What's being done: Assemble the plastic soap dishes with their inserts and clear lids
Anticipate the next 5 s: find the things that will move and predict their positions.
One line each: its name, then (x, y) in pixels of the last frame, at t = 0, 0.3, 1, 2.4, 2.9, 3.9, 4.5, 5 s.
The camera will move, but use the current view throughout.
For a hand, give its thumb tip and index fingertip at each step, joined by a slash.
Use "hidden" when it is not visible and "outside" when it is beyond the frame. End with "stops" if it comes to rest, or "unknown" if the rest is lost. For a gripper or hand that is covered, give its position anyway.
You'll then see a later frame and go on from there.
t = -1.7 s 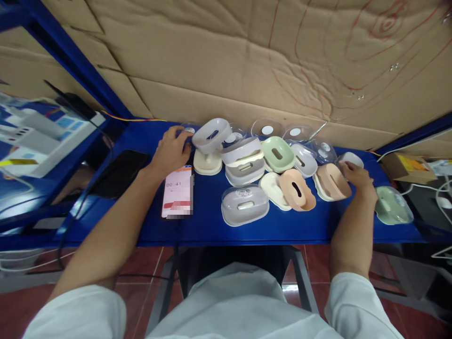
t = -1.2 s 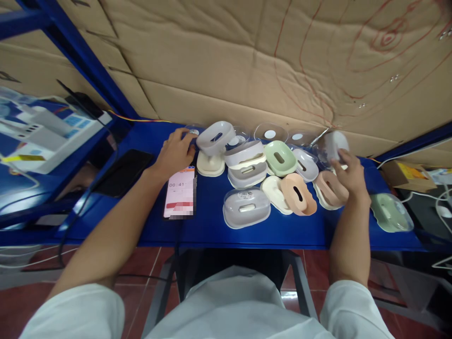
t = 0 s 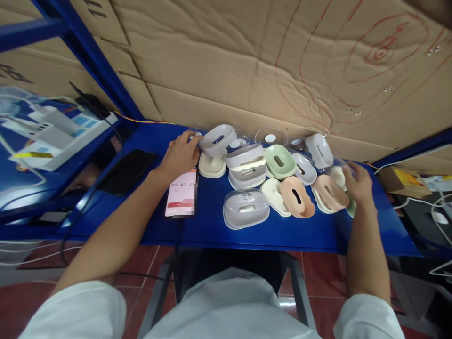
green soap dish insert: (351, 204) (355, 197) (365, 180) (341, 177) stops
peach soap dish insert: (297, 197) (297, 197) (297, 197) (297, 197) (297, 197) (294, 217) (272, 222) (298, 213)
cream soap dish base: (274, 197) (274, 197) (274, 197) (274, 197) (274, 197) (274, 197) (287, 197) (293, 230)
grey soap dish insert: (246, 210) (246, 210) (246, 210) (263, 135) (262, 145) stops
clear soap dish lid: (245, 203) (245, 203) (245, 203) (245, 203) (245, 203) (248, 213) (242, 212) (242, 212)
cream soap dish base: hidden hidden hidden (242, 228) (264, 226) (289, 161) stops
cream soap dish base: (338, 176) (348, 169) stops
left hand: (198, 150)/(204, 138) (195, 150)/(204, 138) (212, 168)/(223, 153) (263, 151)/(264, 141) (235, 225)/(245, 212) (244, 219)/(243, 204) (255, 233)/(259, 223) (279, 226)/(287, 220)

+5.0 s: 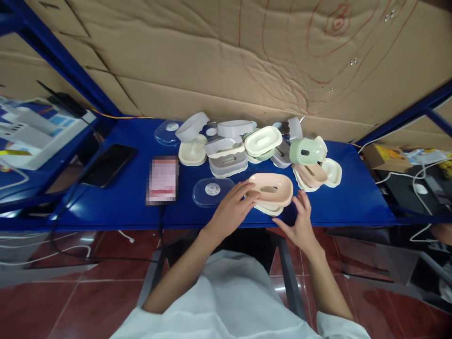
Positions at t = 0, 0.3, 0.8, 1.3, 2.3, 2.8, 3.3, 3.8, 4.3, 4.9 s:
peach soap dish insert: (269, 189) (267, 195) (258, 199) (245, 192) (278, 179) (265, 181) stops
cream soap dish base: (270, 207) (267, 210) (259, 211) hidden hidden hidden hidden hidden hidden hidden
clear soap dish lid: (213, 191) (213, 191) (210, 191) (246, 190) (282, 175) stops
grey soap dish insert: (228, 162) (228, 162) (228, 162) (228, 162) (230, 175) (233, 184) (267, 134) (243, 129) stops
cream soap dish base: (230, 172) (230, 172) (230, 172) (230, 172) (233, 187) (235, 196) (229, 194) stops
clear soap dish lid: (213, 131) (213, 131) (213, 131) (213, 131) (213, 131) (213, 131) (213, 131) (212, 130) (212, 128) (275, 176)
left hand: (255, 203)/(262, 198) (253, 206)/(261, 201) (212, 206)/(214, 192) (238, 209)/(250, 200) (224, 190)/(229, 185) (225, 205)/(233, 197) (224, 209)/(228, 205) (223, 208)/(226, 203) (223, 207)/(226, 202) (223, 209)/(225, 206)
right hand: (276, 217)/(292, 196) (271, 218)/(268, 205) (269, 219)/(262, 209) (259, 212)/(254, 196) (278, 201)/(283, 185) (248, 200)/(242, 189) (276, 154)/(268, 149) (202, 139)/(204, 139) (210, 130)/(216, 130) (284, 184)/(280, 178)

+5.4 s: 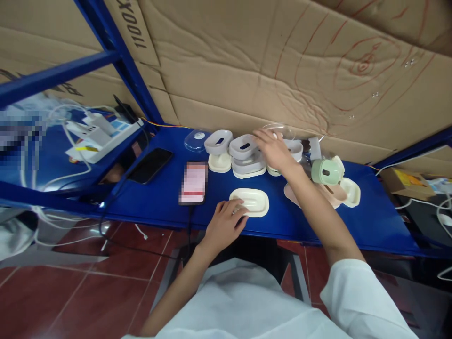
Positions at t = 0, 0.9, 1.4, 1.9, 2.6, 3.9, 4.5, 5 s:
peach soap dish insert: (293, 194) (293, 194) (293, 194) (293, 194) (293, 194) (308, 195) stops
grey soap dish insert: (243, 147) (255, 200) (255, 204) (255, 206) (253, 205) (378, 204) stops
grey soap dish insert: (248, 165) (248, 165) (248, 165) (248, 165) (248, 165) (245, 173) (291, 194) (257, 200)
cream soap dish base: (249, 202) (254, 213) (255, 216) (256, 219) hidden hidden hidden hidden
cream soap dish base: (249, 174) (249, 174) (249, 174) (249, 174) (249, 174) (249, 174) (256, 181) (255, 213)
clear soap dish lid: (274, 133) (246, 146) (244, 146) (248, 166) (256, 203) (381, 201) stops
left hand: (245, 216)/(248, 213) (246, 215)/(248, 202) (245, 217)/(247, 206) (246, 219)/(245, 197) (247, 220)/(249, 202) (243, 192)/(245, 183) (256, 202)/(256, 193) (243, 212)/(249, 200)
right hand: (264, 144)/(253, 137) (255, 218)/(247, 208) (249, 154)/(245, 153) unknown

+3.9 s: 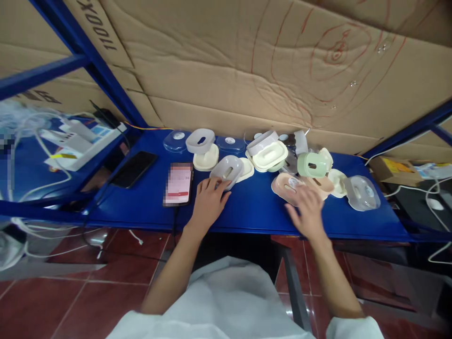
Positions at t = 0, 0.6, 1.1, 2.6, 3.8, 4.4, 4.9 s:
clear soap dish lid: (176, 140) (176, 140) (176, 140) (176, 140) (178, 140) (186, 163) (241, 199)
grey soap dish insert: (226, 171) (271, 188) (239, 197) (246, 199) (380, 165) (349, 164) (349, 165)
cream soap dish base: (243, 169) (242, 179) (241, 210) hidden hidden hidden hidden
clear soap dish lid: (230, 143) (230, 143) (230, 143) (246, 195) (381, 163) (351, 162) (351, 163)
left hand: (228, 191)/(230, 182) (241, 200)/(242, 191) (228, 210)/(234, 198) (243, 215)/(249, 193) (189, 151)/(176, 135) (187, 167)/(180, 156) (225, 188)/(225, 179)
right hand: (293, 203)/(294, 188) (273, 206)/(275, 195) (246, 216)/(237, 206) (251, 214)/(252, 193) (366, 169)/(393, 166) (349, 159)/(355, 155) (251, 214)/(244, 201)

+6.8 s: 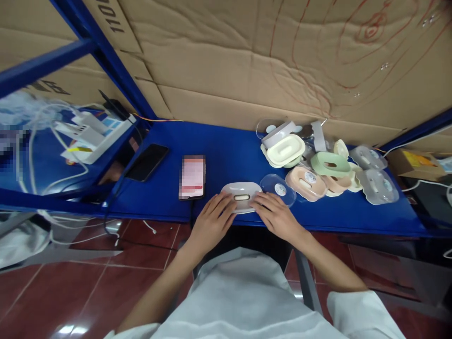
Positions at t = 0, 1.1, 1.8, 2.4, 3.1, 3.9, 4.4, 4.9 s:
cream soap dish base: (286, 150) (286, 150) (286, 150) (286, 150) (251, 169) (230, 174) hidden hidden
grey soap dish insert: (242, 197) (249, 206) (248, 204) (246, 201) (211, 133) stops
clear soap dish lid: (278, 190) (251, 202) (248, 201) (247, 200) (211, 128) stops
grey soap dish insert: (279, 134) (279, 134) (279, 134) (279, 134) (279, 134) (247, 169) (241, 167) (238, 170)
left hand: (233, 215)/(240, 203) (240, 219)/(239, 194) (240, 220)/(236, 192) (238, 216)/(237, 191) (243, 186)/(248, 176) (233, 180)/(240, 155) (234, 183)/(239, 165) (231, 187)/(233, 172)
right hand: (260, 213)/(245, 204) (260, 220)/(246, 210) (255, 221)/(242, 210) (256, 220)/(246, 207) (261, 173)/(252, 168) (245, 180)/(240, 171) (240, 182)/(230, 173) (240, 182)/(232, 176)

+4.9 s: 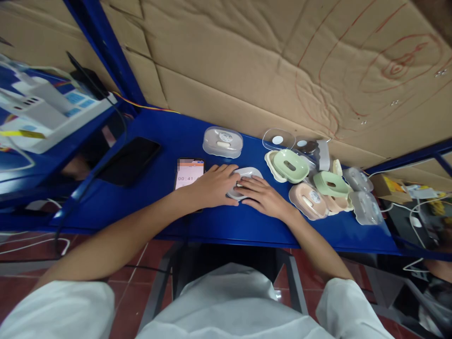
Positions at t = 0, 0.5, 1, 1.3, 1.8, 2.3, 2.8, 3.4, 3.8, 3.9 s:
grey soap dish insert: (245, 183) (242, 184) (239, 177) (242, 176) (235, 163) (230, 154) stops
green soap dish insert: (290, 166) (290, 166) (290, 166) (290, 166) (285, 171) (253, 179) (256, 179) (261, 176) (262, 191) (261, 192)
cream soap dish base: (273, 166) (273, 166) (273, 166) (273, 166) (273, 166) (273, 185) (257, 192) (259, 188) (261, 204) (261, 205)
clear soap dish lid: (278, 140) (275, 150) (241, 173) (242, 171) (235, 157) (232, 148) stops
left hand: (235, 200)/(238, 183) (228, 199)/(238, 184) (232, 193)/(239, 155) (233, 189)/(241, 164) (222, 169)/(228, 154) (242, 198)/(248, 187) (238, 187)/(244, 188) (240, 189)/(246, 185) (242, 199)/(242, 197) (242, 199)/(241, 198)
right hand: (247, 197)/(238, 188) (270, 143)/(271, 136) (241, 191)/(235, 180) (245, 189)/(235, 178) (272, 177)/(272, 164) (268, 180)/(263, 179) (277, 184)/(262, 168) (263, 192)/(255, 177) (316, 163)/(318, 155) (311, 163)/(310, 155)

